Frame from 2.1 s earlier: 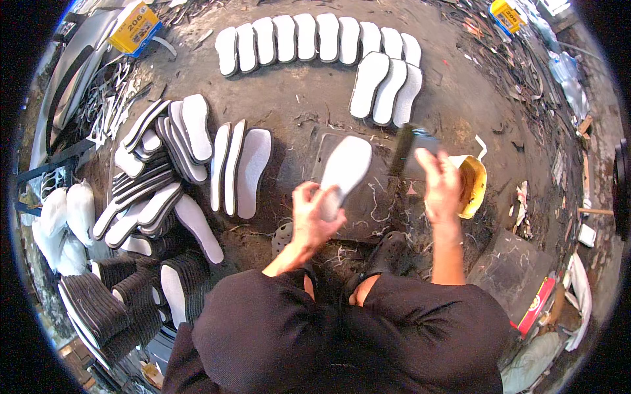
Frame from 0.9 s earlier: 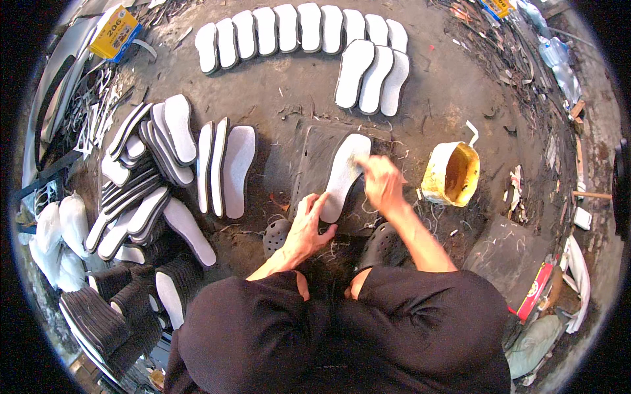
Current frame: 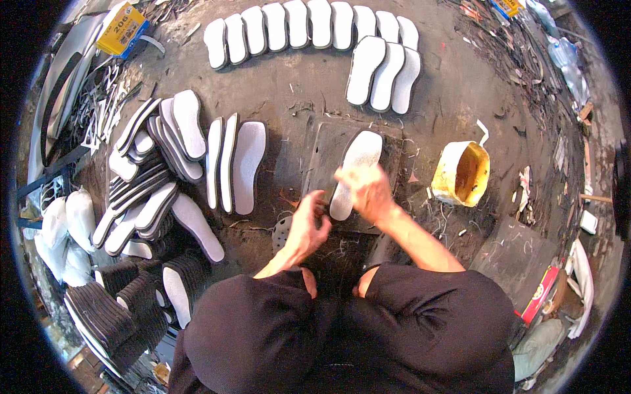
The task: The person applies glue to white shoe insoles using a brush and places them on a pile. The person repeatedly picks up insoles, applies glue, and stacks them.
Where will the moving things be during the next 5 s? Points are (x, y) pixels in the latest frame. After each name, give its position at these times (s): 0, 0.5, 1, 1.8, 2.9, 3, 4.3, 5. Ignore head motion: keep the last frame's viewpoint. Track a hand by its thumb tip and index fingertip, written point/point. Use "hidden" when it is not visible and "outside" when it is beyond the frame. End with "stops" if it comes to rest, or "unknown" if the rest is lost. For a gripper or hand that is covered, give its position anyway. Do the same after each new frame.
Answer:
flat glue brush: (344, 177) (479, 170) (472, 205) (453, 215) (373, 143) (377, 150) (356, 151) (467, 182)
white insole: (356, 172) (356, 172) (342, 62) stops
white insole: (214, 163) (214, 163) (214, 163) (213, 160) (349, 182) (349, 182) (349, 174) (345, 166)
left hand: (325, 218)/(322, 193) (349, 219)/(332, 178) (350, 100)/(328, 72) (225, 185)/(212, 177) (340, 234)/(339, 196) (340, 235)/(339, 196) (328, 220)/(324, 194) (340, 210)/(319, 173)
right hand: (349, 185)/(339, 175) (474, 177)/(480, 162) (478, 206)/(483, 196) (464, 212)/(462, 204) (370, 155)/(360, 144) (375, 164)/(366, 151) (361, 160)/(351, 149) (466, 196)/(470, 183)

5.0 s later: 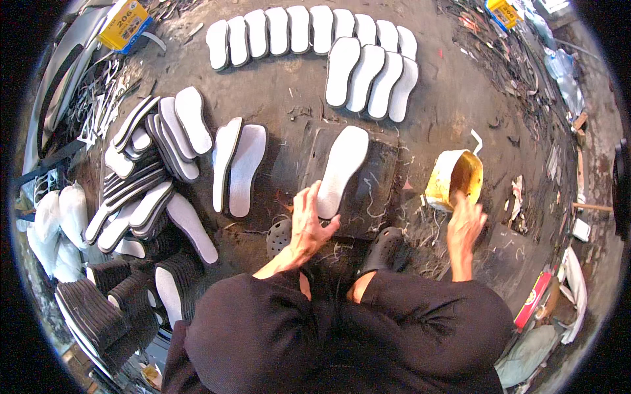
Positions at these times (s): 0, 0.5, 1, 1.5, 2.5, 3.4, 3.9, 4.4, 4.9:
flat glue brush: (460, 189) (460, 207) (473, 176) (385, 150) (374, 145) (324, 167) (327, 227) (458, 195) (472, 197)
white insole: (341, 171) (321, 70) stops
white insole: (226, 163) (226, 163) (224, 161) (345, 177) (348, 176) (346, 178) (347, 179) (330, 152) (300, 72)
left hand: (335, 215)/(316, 178) (316, 110)/(289, 84) (230, 187)/(210, 176) (346, 222)/(339, 188) (336, 230)/(334, 195) (332, 229)/(325, 196) (296, 206)/(292, 188) (329, 198)/(304, 160) (300, 125)/(266, 103)
right hand: (460, 204)/(463, 191) (468, 207)/(473, 198) (488, 180)/(486, 180) (388, 159)/(394, 154) (376, 160)/(370, 147) (341, 163)/(325, 156) (339, 231)/(328, 220) (461, 209)/(462, 196) (477, 198)/(485, 190)

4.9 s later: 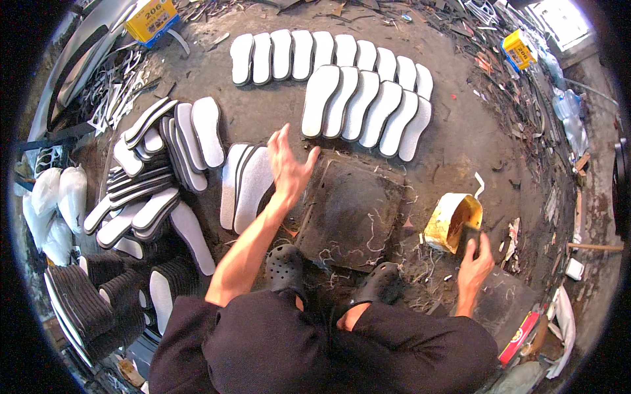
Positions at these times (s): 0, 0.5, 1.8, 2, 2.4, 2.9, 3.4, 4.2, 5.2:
flat glue brush: (469, 239) (485, 237) (379, 192) (369, 200) (338, 252) (331, 199) (322, 250) (456, 254) (428, 251)
white insole: (253, 187) (265, 178) (347, 214) (350, 212) (353, 211) (351, 212) (353, 209) (299, 96) (300, 100)
white insole: hidden hidden (282, 193) (282, 193) (282, 193) (282, 193) (282, 193) (282, 193) (354, 213)
left hand: (312, 153)/(283, 127) (278, 210)/(255, 184) (328, 263)/(331, 228) (333, 260)/(335, 225) (321, 257)/(327, 228) (329, 257)/(328, 227) (298, 237)/(303, 219) (307, 133)/(277, 106) (342, 253)/(342, 221)
right hand: (474, 240)/(482, 232) (488, 238)/(485, 239) (377, 208)/(368, 192) (379, 211)/(374, 197) (350, 258)/(342, 248) (344, 202)/(334, 197) (331, 254)/(322, 244) (458, 259)/(464, 249) (431, 248)/(430, 241)

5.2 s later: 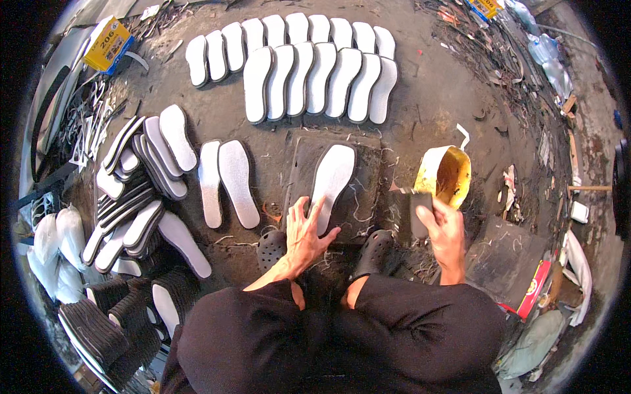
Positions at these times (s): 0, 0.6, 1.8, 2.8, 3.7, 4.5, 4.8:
flat glue brush: (418, 212) (327, 149) (343, 136) (442, 179) (461, 171) (355, 163) (355, 144)
white insole: (330, 185) (327, 189) (329, 184) (331, 182) (238, 89) stops
white insole: (238, 183) (238, 183) (238, 183) (238, 183) (236, 179) (330, 191) (332, 189)
left hand: (331, 229)/(323, 196) (324, 239)/(320, 205) (319, 236)/(314, 202) (330, 230)/(311, 191) (261, 197)/(225, 182) (326, 238)/(321, 206) (325, 238)/(321, 207)
right hand: (420, 208)/(418, 201) (341, 153)/(328, 145) (341, 147)/(338, 139) (438, 183)/(445, 171) (461, 171)/(467, 163) (357, 170)/(365, 162) (354, 153)/(352, 143)

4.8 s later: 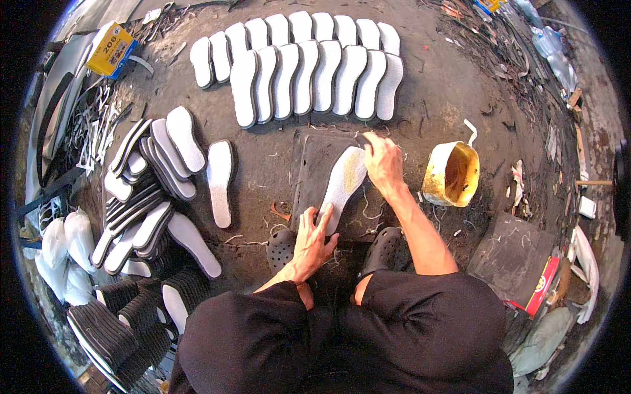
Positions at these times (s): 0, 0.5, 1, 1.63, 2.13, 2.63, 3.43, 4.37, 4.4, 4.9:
flat glue brush: (363, 141) (358, 184) (337, 228) (357, 135) (343, 216) (459, 204) (458, 168) (359, 147) (354, 143) (356, 183)
white insole: (341, 187) (342, 187) (346, 179) (345, 181) (346, 181) (270, 129) (222, 98) stops
white insole: (220, 183) (220, 183) (220, 183) (220, 183) (220, 183) (220, 183) (227, 192) (340, 192) stops
left hand: (335, 236)/(330, 205) (338, 235)/(332, 202) (319, 228)/(325, 199) (333, 233)/(326, 200) (304, 211)/(302, 194) (281, 173)/(251, 152) (245, 208)/(216, 198) (336, 240)/(330, 207) (336, 239)/(330, 207) (336, 237)/(331, 202)
right hand: (362, 150)/(360, 141) (373, 184)/(360, 175) (349, 231)/(338, 222) (357, 144)/(346, 133) (347, 220)/(342, 206) (459, 211)/(461, 197) (460, 165)/(464, 159) (365, 154)/(363, 144) (361, 153)/(355, 144) (370, 184)/(359, 171)

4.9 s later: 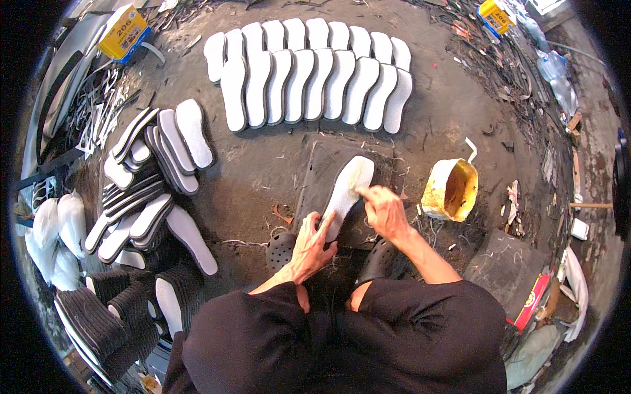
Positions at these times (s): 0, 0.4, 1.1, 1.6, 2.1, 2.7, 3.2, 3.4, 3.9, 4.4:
flat glue brush: (359, 191) (345, 218) (357, 150) (343, 226) (454, 218) (451, 222) (451, 216) (453, 216) (461, 209) (467, 208)
white insole: (346, 195) (351, 188) (346, 191) (350, 190) (315, 169) (216, 101) stops
left hand: (335, 243)/(333, 208) (324, 239)/(326, 207) (329, 239)/(327, 209) (301, 221)/(295, 204) (309, 213)/(289, 183) (230, 138)/(206, 134) (218, 153)/(192, 150) (206, 155)/(191, 156) (200, 147)/(159, 161) (204, 155)/(174, 166)
right hand: (373, 193)/(363, 180) (356, 227)/(347, 214) (358, 163)/(348, 155) (356, 227)/(351, 216) (455, 225)/(457, 213) (458, 223)/(463, 212) (456, 219)/(462, 208) (457, 219)/(463, 208) (466, 210)/(473, 201) (471, 210)/(479, 200)

